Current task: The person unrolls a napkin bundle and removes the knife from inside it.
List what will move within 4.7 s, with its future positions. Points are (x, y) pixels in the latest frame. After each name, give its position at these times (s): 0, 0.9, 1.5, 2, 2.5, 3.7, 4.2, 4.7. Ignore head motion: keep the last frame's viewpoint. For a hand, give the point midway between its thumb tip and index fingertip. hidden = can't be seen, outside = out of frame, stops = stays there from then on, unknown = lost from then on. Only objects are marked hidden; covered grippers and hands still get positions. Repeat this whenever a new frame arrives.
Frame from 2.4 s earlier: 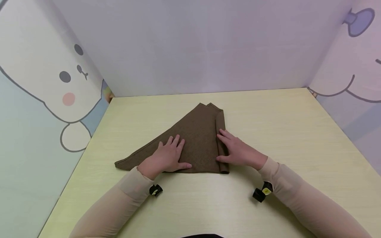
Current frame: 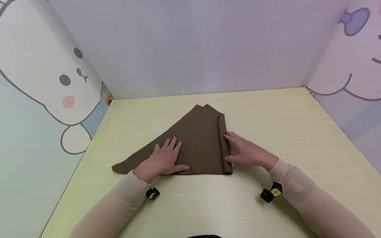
right hand: (226, 147) (229, 147) (218, 150) (218, 151) unknown

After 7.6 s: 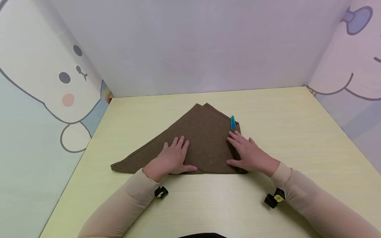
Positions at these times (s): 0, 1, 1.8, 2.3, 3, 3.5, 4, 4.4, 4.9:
iridescent table knife: (233, 124) (235, 125) (236, 124) (238, 125) (239, 124) (240, 126) stops
right hand: (228, 150) (234, 150) (239, 149) (243, 149) (245, 149) (246, 149) (250, 148) (251, 148) (239, 152)

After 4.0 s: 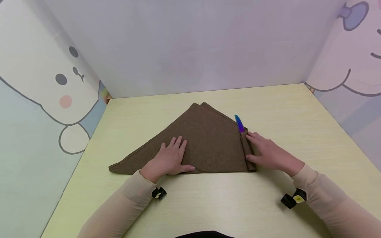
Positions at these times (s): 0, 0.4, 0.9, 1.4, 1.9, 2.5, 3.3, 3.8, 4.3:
right hand: (249, 146) (249, 146) (237, 150) unknown

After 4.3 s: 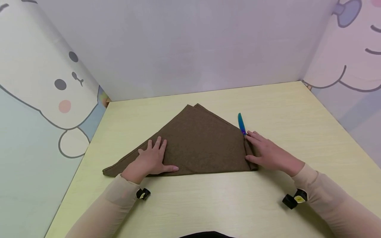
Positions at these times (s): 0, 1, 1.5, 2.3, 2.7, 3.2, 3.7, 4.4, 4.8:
iridescent table knife: (242, 126) (241, 128) (241, 128) (240, 127) (240, 127) (242, 130) (244, 132) (249, 132) (250, 133)
right hand: (248, 147) (252, 146) (253, 147) (246, 148) (247, 147) (250, 147) (253, 146) (257, 146) (258, 146)

